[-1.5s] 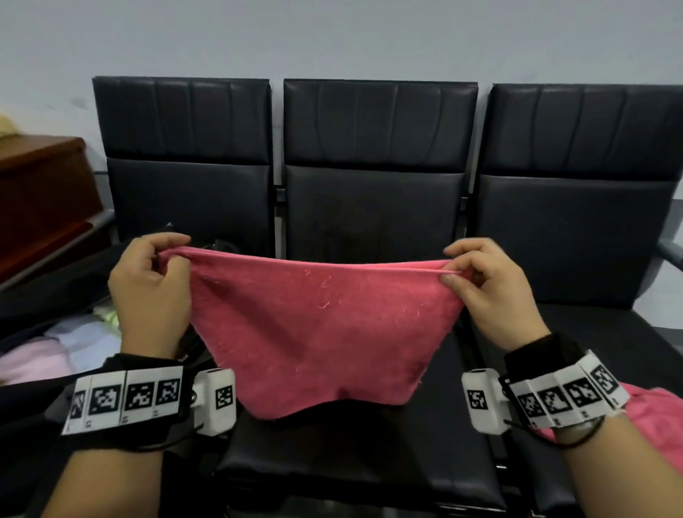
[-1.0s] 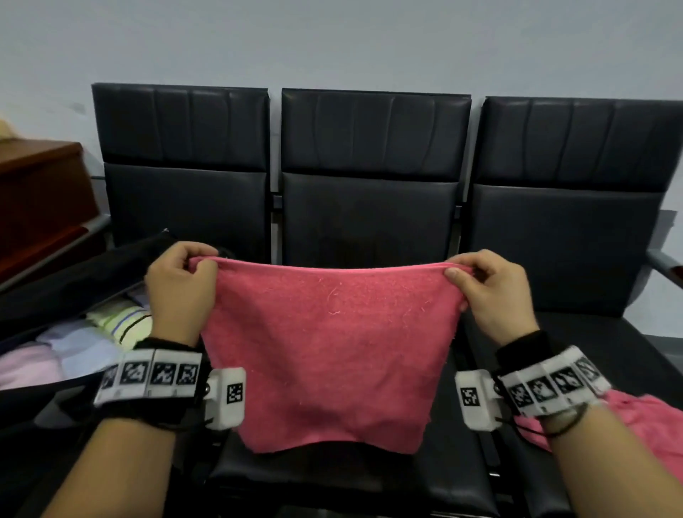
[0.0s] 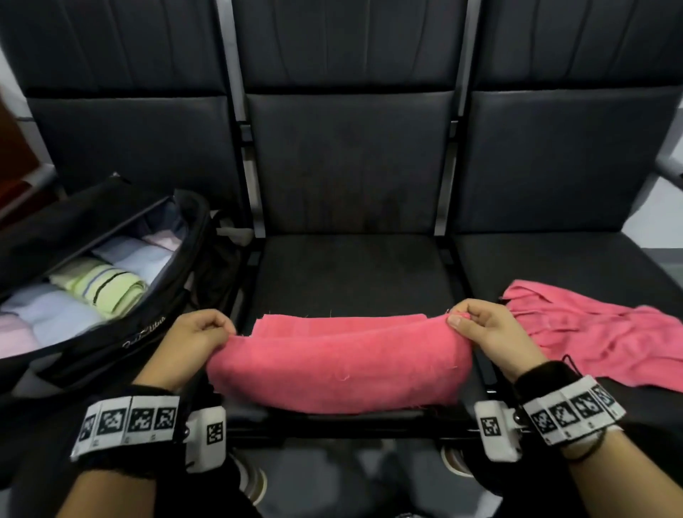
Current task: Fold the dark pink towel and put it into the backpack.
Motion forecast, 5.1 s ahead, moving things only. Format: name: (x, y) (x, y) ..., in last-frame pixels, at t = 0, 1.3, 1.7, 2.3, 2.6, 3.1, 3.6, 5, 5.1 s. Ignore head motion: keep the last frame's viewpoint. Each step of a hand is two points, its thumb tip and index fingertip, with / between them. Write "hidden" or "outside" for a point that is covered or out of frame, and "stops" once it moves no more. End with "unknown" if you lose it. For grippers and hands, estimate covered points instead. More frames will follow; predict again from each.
dark pink towel: (341, 363) (347, 363) (363, 361) (307, 363) (312, 361) (313, 357) (315, 346) (335, 367) (334, 369)
left hand: (228, 338)/(235, 337) (250, 359)/(262, 354) (272, 367)/(285, 362) (280, 342)/(288, 346) (287, 374)/(286, 338) (264, 371)/(275, 342) (305, 385)/(307, 373) (297, 351)/(290, 354) (297, 352)/(289, 352)
right hand: (447, 319)/(450, 326) (423, 362)/(431, 363) (442, 339)/(444, 337) (300, 342)/(302, 323) (323, 359)/(317, 342) (334, 411)/(323, 391) (347, 373)/(335, 363) (368, 350)/(372, 331) (366, 354)/(371, 333)

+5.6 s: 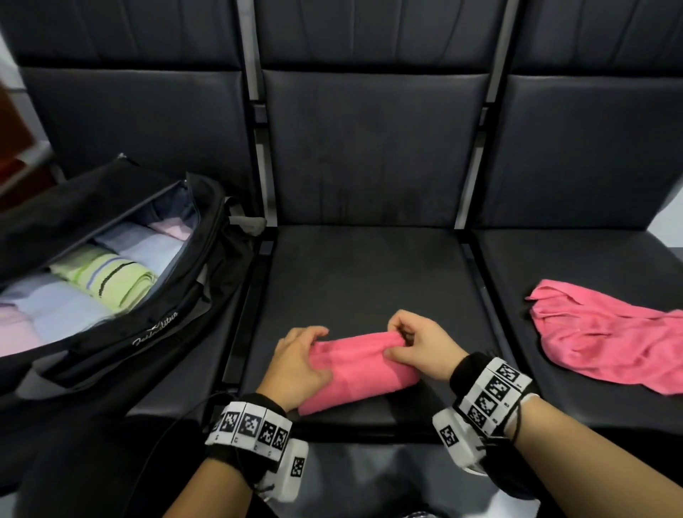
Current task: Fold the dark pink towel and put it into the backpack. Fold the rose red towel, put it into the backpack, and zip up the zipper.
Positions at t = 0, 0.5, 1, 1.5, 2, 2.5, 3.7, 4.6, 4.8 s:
dark pink towel: (359, 370) (338, 350) (254, 296) (164, 254) (144, 251) (138, 237) hidden (138, 253) (138, 253)
rose red towel: (608, 335) (608, 335) (608, 335) hidden hidden hidden (605, 360) (505, 331) (440, 340)
left hand: (328, 374)/(329, 335) (344, 360)/(342, 336) (249, 290)/(247, 280) (154, 248)/(168, 252) (128, 246)/(125, 243) (148, 253)/(137, 237) (510, 319)/(523, 315) (454, 290)/(459, 265) (382, 292)/(381, 281)
right hand: (388, 355)/(395, 340) (352, 323)/(335, 284) (274, 318)/(274, 292) (171, 239)/(170, 235) (160, 241)/(158, 225) (177, 256)/(171, 231) (551, 331)/(541, 313) (463, 287)/(453, 255) (385, 296)/(379, 272)

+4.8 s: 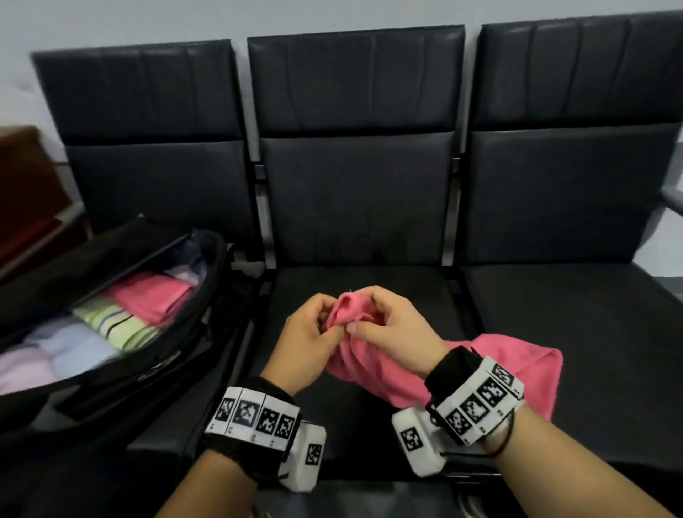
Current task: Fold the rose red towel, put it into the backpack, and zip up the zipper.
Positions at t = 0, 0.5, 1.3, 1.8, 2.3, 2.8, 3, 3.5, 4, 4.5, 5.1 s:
rose red towel: (427, 374) (384, 375) (378, 388) (371, 398) (362, 407) (338, 386) (322, 367) (331, 391) (362, 395) (353, 362) (333, 341)
left hand: (351, 325)/(349, 316) (326, 337)/(330, 323) (353, 343)/(360, 298) (349, 339)/(353, 331) (334, 328)/(331, 325) (279, 318)/(283, 315) (195, 299)/(199, 294) (282, 334)/(299, 326) (368, 355)/(363, 351) (278, 292)/(277, 297) (191, 258)/(194, 262)
right hand: (351, 328)/(346, 307) (385, 310)/(386, 309) (345, 318)/(344, 296) (351, 334)/(336, 303) (332, 352)/(341, 348) (361, 357)/(356, 351) (417, 347)/(407, 343) (371, 341)/(382, 345) (365, 342)/(382, 343) (406, 364)/(415, 366) (452, 307)/(447, 303)

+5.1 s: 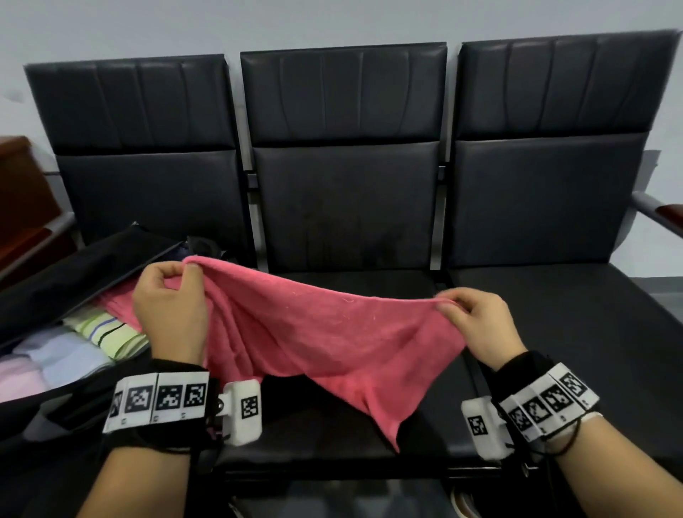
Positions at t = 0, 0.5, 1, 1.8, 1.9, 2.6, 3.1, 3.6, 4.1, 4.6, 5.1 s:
rose red towel: (326, 333) (344, 366) (345, 380) (301, 367) (293, 361) (304, 319) (331, 342) (323, 275) (337, 387) (338, 368) (339, 374)
left hand: (188, 262)/(190, 266) (308, 316)/(324, 309) (345, 333)/(348, 317) (234, 280)/(247, 271) (207, 272)/(220, 260) (145, 263)/(158, 245) (199, 265)/(216, 256) (184, 264)/(198, 254) (229, 385)/(241, 383) (251, 334)/(262, 326) (255, 384)/(261, 371)
right hand: (438, 306)/(433, 301) (379, 325)/(350, 309) (343, 326)/(354, 336) (385, 391)/(390, 382) (393, 382)/(393, 375) (424, 262)/(422, 261) (438, 234)/(434, 235) (455, 259)/(449, 255) (436, 362)/(433, 364) (418, 323)/(417, 323) (411, 365)/(418, 363)

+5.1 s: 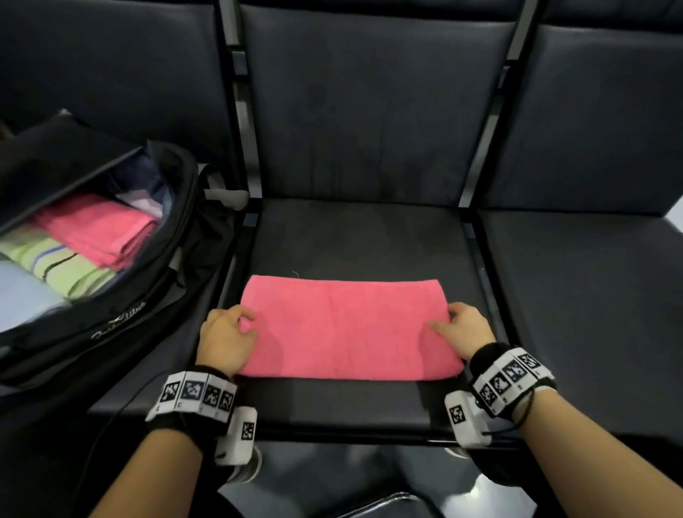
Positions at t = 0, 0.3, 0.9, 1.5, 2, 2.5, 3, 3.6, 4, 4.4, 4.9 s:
rose red towel: (347, 329) (364, 350) (318, 373) (329, 364) (335, 352) (332, 349) (342, 355) (346, 352) (341, 372) (251, 381) outside
left hand: (247, 335)/(255, 320) (261, 351)/(275, 345) (294, 327)/(303, 334) (288, 359)/(290, 325) (349, 392)/(334, 368) (310, 362)/(314, 363) (297, 350)/(294, 344) (304, 333)/(299, 331) (302, 346)/(301, 337) (318, 355)/(326, 312) (161, 279)/(161, 260)
right hand: (430, 324)/(437, 322) (461, 325)/(468, 331) (353, 322)/(342, 305) (357, 376)/(340, 363) (366, 376)/(348, 367) (375, 380)/(358, 356) (385, 339)/(385, 329) (378, 336)/(382, 319) (379, 346)/(392, 338) (318, 326)/(312, 305) (171, 272)/(180, 236)

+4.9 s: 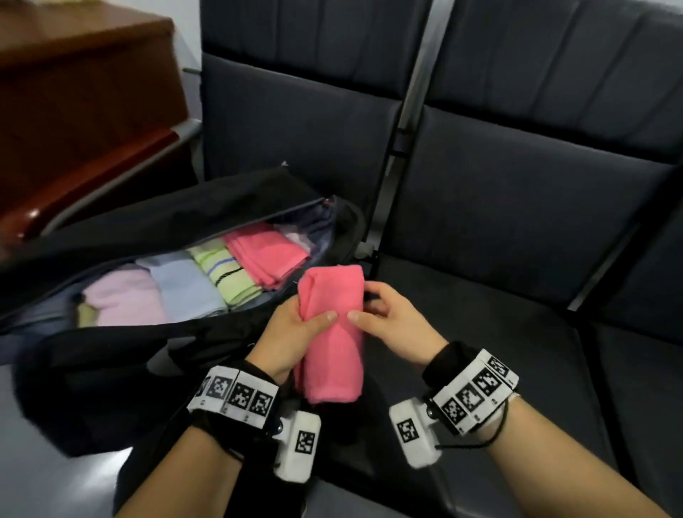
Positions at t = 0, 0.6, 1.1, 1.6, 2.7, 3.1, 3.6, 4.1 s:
rose red towel: (332, 333) (166, 232) (159, 235) (50, 236) stops
black backpack: (181, 299) (181, 299) (181, 299) (199, 296) (200, 288) (211, 268) stops
left hand: (333, 318)/(331, 300) (202, 270)/(219, 279) (198, 264)/(196, 260) (115, 295)/(124, 285) (30, 314)/outside (90, 282)/(62, 276) (82, 300)/(53, 299) (93, 307)/(55, 304)
right hand: (348, 316)/(354, 285) (225, 271)/(232, 253) (225, 280)/(220, 254) (150, 330)/(138, 319) (180, 327)/(177, 319) (88, 291)/(66, 263) (65, 290)/(91, 287) (91, 288)/(109, 303)

